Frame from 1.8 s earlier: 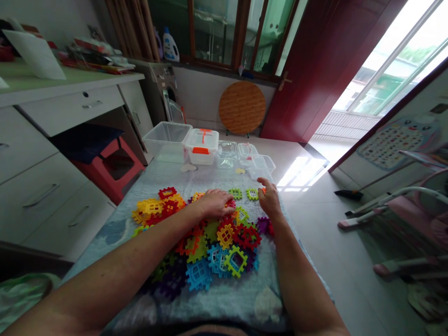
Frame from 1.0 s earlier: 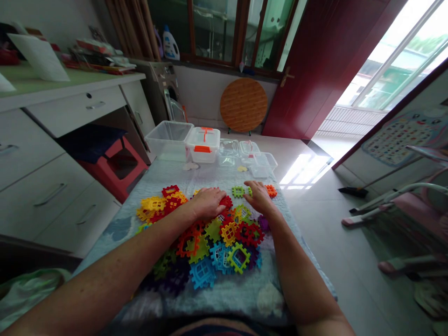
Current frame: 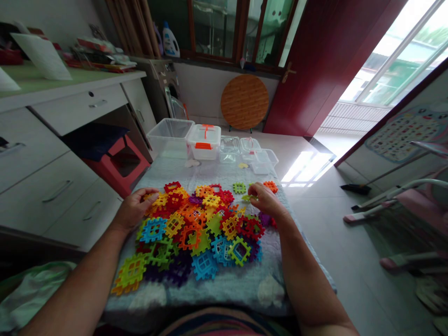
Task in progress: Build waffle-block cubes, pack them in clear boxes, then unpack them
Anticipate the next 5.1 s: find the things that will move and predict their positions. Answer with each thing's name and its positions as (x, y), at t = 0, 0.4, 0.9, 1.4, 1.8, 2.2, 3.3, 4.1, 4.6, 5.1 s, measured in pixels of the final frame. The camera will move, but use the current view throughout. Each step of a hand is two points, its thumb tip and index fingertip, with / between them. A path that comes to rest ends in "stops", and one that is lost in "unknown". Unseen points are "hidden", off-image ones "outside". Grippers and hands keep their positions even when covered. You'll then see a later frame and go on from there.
lime green open-frame waffle block: (248, 199) (250, 204) (257, 190) stops
solid lime green waffle block: hidden hidden hidden hidden hidden hidden hidden (231, 214) (229, 222) (219, 223)
right hand: (252, 200)/(250, 198) (251, 212)/(247, 202) (257, 197)/(252, 184) (259, 194)/(251, 183) (254, 205)/(252, 200) (252, 211)/(244, 205) (230, 205)/(231, 207) (227, 221)/(231, 211) (221, 233)/(223, 218) (204, 256)/(197, 235)

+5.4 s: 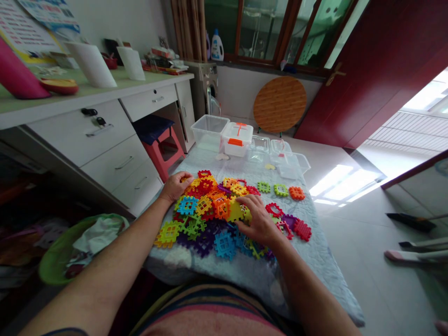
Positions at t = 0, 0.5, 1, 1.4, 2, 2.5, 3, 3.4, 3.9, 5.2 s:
solid lime green waffle block: (237, 211) (273, 202) (263, 203) (252, 211) (253, 213) (252, 211) (285, 186) stops
solid lime green waffle block: (225, 225) (225, 225) (225, 225) (251, 214) (253, 215) (252, 214) (284, 188) (280, 190) hidden hidden
left hand: (194, 179)/(193, 179) (194, 179)/(193, 179) (193, 179)/(192, 178) (194, 179)/(192, 179) (194, 179)/(193, 179) (193, 179)/(192, 179) (193, 179)/(192, 179) (193, 179)/(192, 178) (192, 176)/(192, 177) (240, 195)/(242, 197)
right hand: (239, 221)/(236, 204) (277, 212)/(272, 194) (264, 213)/(262, 190) (252, 222)/(246, 206) (250, 223)/(250, 203) (249, 223)/(248, 205) (283, 193)/(282, 181) (281, 196)/(278, 184) (260, 192)/(255, 181) (260, 210)/(255, 194)

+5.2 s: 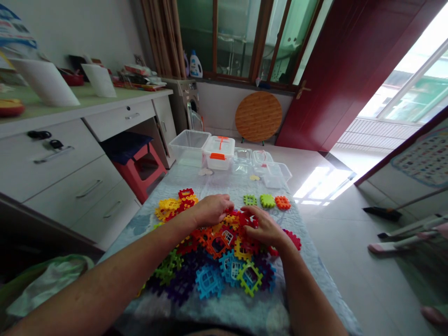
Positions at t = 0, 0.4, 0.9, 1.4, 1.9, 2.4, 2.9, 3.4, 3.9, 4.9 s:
red window waffle block: (248, 220) (251, 215) (276, 214) (276, 222) (262, 220) (279, 219) (277, 222) (281, 223) (279, 220) (234, 197)
red open-frame waffle block: hidden hidden (262, 224) (262, 224) (259, 222) (279, 222) (276, 224) (280, 225) (279, 222) (233, 199)
left hand: (225, 214)/(228, 216) (210, 231)/(215, 223) (172, 197)/(174, 193) unknown
right hand: (247, 228)/(240, 211) (252, 226)/(245, 209) (273, 222)/(267, 207) (276, 229)/(270, 216) (259, 225)/(260, 216) (282, 217)/(279, 216) (278, 229)/(273, 213) (280, 229)/(276, 216) (277, 225)/(274, 209) (234, 204)/(231, 188)

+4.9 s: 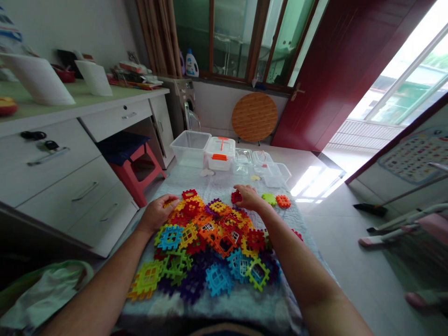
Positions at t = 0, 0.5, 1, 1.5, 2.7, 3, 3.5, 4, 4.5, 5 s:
solid red waffle block: (297, 236) (297, 236) (297, 236) (288, 236) (266, 215) (263, 217) (262, 215) (237, 195) stops
right hand: (237, 204)/(234, 189) (243, 202)/(239, 189) (286, 228)/(281, 211) (292, 245)/(279, 226) (262, 224)/(263, 210) (260, 223)/(262, 212) (261, 221)/(263, 214) (237, 202)/(235, 191) (242, 201)/(239, 185) (261, 220)/(257, 216)

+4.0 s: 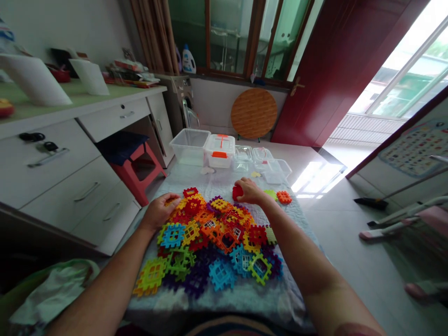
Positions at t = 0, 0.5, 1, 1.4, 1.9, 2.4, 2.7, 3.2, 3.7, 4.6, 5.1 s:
solid orange waffle block: hidden hidden hidden hidden hidden (245, 229) (245, 227) (253, 237) stops
left hand: (180, 200)/(180, 199) (180, 200)/(180, 199) (180, 200)/(179, 200) (180, 200)/(178, 199) (180, 200)/(178, 200) (180, 200)/(178, 200) (179, 200)/(178, 200) (180, 200)/(178, 200) (180, 200)/(178, 200) (194, 195)/(192, 191) (231, 209)/(233, 205)
right hand: (238, 199)/(235, 188) (242, 198)/(239, 182) (262, 216)/(258, 213) (250, 220)/(246, 211) (257, 220)/(249, 213) (253, 223)/(250, 222) (253, 219)/(254, 224) (251, 214)/(247, 208) (246, 215)/(241, 205) (254, 216)/(251, 211) (239, 218)/(243, 211)

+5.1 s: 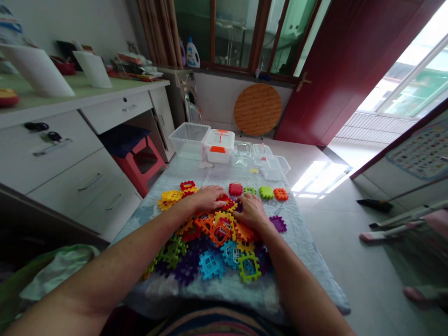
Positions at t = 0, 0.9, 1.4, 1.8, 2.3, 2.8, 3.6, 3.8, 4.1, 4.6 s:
purple window waffle block: (239, 206) (266, 195) (266, 202) (259, 205) (254, 199) (219, 181) (220, 187) stops
left hand: (225, 203)/(228, 199) (212, 196)/(212, 192) (181, 188)/(179, 184) (177, 188)/(176, 186) (176, 189)/(175, 189) (175, 189)/(175, 189) (185, 185)/(184, 180) (202, 189)/(202, 184) (213, 197)/(212, 194) (213, 206)/(212, 198)
right hand: (233, 212)/(238, 205) (266, 201)/(265, 192) (265, 207)/(266, 203) (256, 212)/(263, 208) (251, 206)/(256, 200) (219, 190)/(223, 181) (232, 187)/(229, 185) (234, 198)/(229, 201) (224, 192)/(221, 184) (220, 196)/(218, 187)

